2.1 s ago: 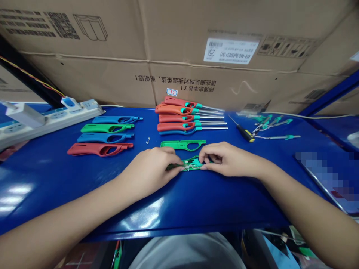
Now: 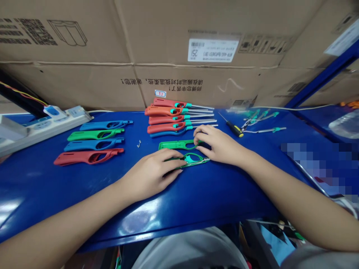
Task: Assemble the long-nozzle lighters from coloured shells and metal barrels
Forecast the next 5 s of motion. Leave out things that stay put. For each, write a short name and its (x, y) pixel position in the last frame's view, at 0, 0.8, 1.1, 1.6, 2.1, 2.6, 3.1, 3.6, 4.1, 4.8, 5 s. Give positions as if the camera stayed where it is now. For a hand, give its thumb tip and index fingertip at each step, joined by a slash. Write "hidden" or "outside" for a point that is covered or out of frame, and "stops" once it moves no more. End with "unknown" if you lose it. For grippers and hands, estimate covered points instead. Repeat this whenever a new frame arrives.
green lighter body with metal barrel: (190, 160) (185, 163) (186, 164) (183, 165) (181, 165) (182, 164) (181, 160) (183, 162) (187, 159) (189, 160) (190, 160)
green shell cover half: (179, 145) (185, 149) (184, 158) (182, 161) (180, 161) (181, 161) (180, 157) (182, 157) (186, 146) stops
left hand: (180, 170)/(189, 166) (175, 158)/(178, 147) (175, 167)/(178, 158) (172, 169)/(175, 162) (172, 172)/(173, 161) (171, 169)/(171, 164) (175, 164)/(176, 156) (176, 164)/(178, 155) (179, 166)/(185, 153) (179, 169)/(190, 164) (179, 169)/(190, 164)
right hand: (197, 148)/(196, 147) (195, 155)/(189, 144) (194, 167)/(188, 154) (192, 167)/(186, 156) (192, 166)/(187, 157) (192, 167)/(185, 156) (191, 162)/(185, 154) (195, 161)/(197, 158) (197, 142)/(196, 144) (204, 161)/(200, 163) (206, 161)/(203, 163)

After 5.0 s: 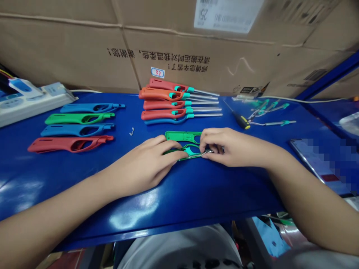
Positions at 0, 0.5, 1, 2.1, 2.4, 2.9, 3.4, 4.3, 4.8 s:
right hand: (208, 154)/(204, 156) (208, 153)/(205, 157) (206, 151)/(205, 157) (206, 154)/(203, 158) (203, 156)/(202, 157) (202, 153)/(201, 156) (205, 154)/(198, 157) stops

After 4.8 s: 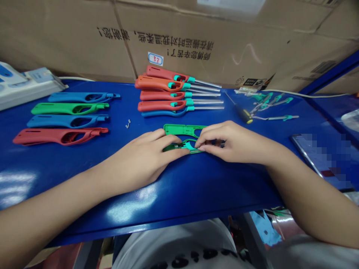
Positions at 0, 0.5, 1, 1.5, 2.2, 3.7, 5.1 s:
green shell cover half: (183, 130) (183, 130) (183, 130) (183, 130) (183, 130) (183, 130) (185, 139)
left hand: (172, 158)/(191, 151) (172, 158)/(191, 153) (171, 158)/(191, 152) (169, 159)/(190, 152) (170, 159)/(191, 152) (171, 159)/(187, 153) (171, 148)/(181, 131)
right hand: (203, 149)/(197, 154) (201, 151)/(196, 153) (200, 149)/(196, 152) (200, 149)/(196, 153) (200, 149)/(199, 153) (201, 149)/(198, 155) (195, 128)/(196, 135)

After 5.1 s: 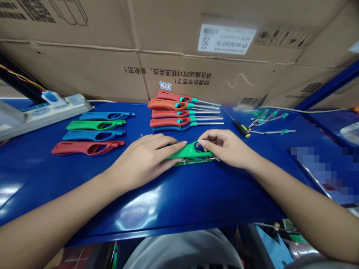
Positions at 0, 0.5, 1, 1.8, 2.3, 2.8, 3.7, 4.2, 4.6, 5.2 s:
green lighter body with metal barrel: (191, 160) (188, 161) (188, 161) (188, 161) (188, 160) (188, 159) (188, 147) (189, 142) (189, 152) (186, 156)
green shell cover half: (190, 151) (187, 156) (187, 157) (187, 157) (187, 156) (187, 156) (187, 145) (187, 140) (188, 152) (185, 154)
left hand: (178, 159)/(186, 144) (181, 164)/(185, 153) (179, 165)/(182, 157) (179, 165)/(181, 158) (174, 163)/(182, 155) (177, 163)/(183, 152) (178, 155)/(179, 146) (175, 148)/(174, 140) (178, 160)/(181, 145) (183, 163)/(180, 155)
right hand: (197, 142)/(199, 147) (194, 168)/(191, 152) (193, 166)/(190, 153) (195, 166)/(190, 153) (200, 164)/(190, 154) (198, 163)/(191, 154) (200, 151)/(198, 148) (206, 143)/(212, 144) (203, 151)/(215, 153) (198, 158)/(188, 155)

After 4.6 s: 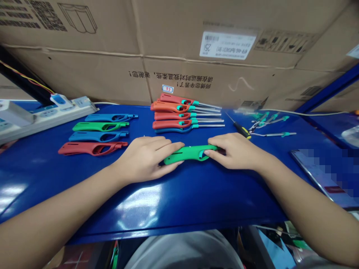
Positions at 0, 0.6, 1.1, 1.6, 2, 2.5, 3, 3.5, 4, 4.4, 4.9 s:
green lighter body with metal barrel: (191, 153) (189, 157) (186, 153) (184, 157) (178, 148) (180, 148) (182, 156) (183, 160) (184, 158) (188, 153) (191, 154)
green shell cover half: (190, 153) (187, 155) (185, 151) (183, 156) (178, 146) (179, 147) (181, 155) (182, 159) (183, 157) (187, 152) (189, 154)
left hand: (180, 161)/(183, 146) (185, 163)/(183, 156) (180, 158)/(179, 151) (182, 162)/(182, 156) (178, 153)/(175, 147) (178, 154)/(176, 148) (184, 160)/(177, 166) (183, 166)/(184, 162) (179, 162)/(180, 158) (178, 162)/(181, 150) (177, 160)/(180, 152)
right hand: (204, 153)/(217, 155) (200, 159)/(190, 156) (204, 153)/(203, 154) (196, 159)/(197, 152) (213, 144)/(214, 139) (209, 144)/(207, 142) (200, 154)/(199, 152) (200, 158)/(204, 160) (197, 159)/(201, 159) (206, 152)/(209, 152) (226, 132)/(225, 134)

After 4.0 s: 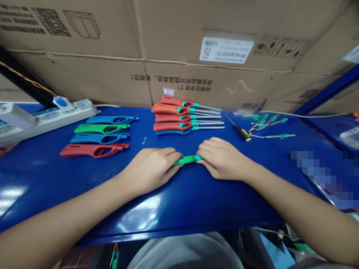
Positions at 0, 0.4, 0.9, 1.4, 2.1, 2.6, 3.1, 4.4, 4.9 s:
green lighter body with metal barrel: (185, 160) (189, 155) (192, 156) (190, 157) (196, 161) (189, 166) stops
green shell cover half: (184, 159) (188, 154) (189, 156) (188, 157) (194, 162) (188, 166) stops
black and yellow screwdriver: (241, 132) (241, 132) (241, 132) (241, 131) (226, 114) (166, 143) stops
left hand: (180, 164)/(180, 160) (179, 164)/(181, 152) (177, 162)/(181, 154) (175, 162)/(177, 155) (180, 168)/(184, 162) (180, 172)/(181, 167) (181, 171)/(181, 166) (182, 172)/(183, 165) (182, 172)/(184, 164)
right hand: (197, 161)/(202, 161) (207, 154)/(209, 154) (226, 134)/(225, 136) (240, 124)/(244, 128) (223, 121)/(220, 111) (173, 143)/(169, 143) (171, 146)/(168, 145) (174, 145)/(169, 144) (174, 145)/(169, 146)

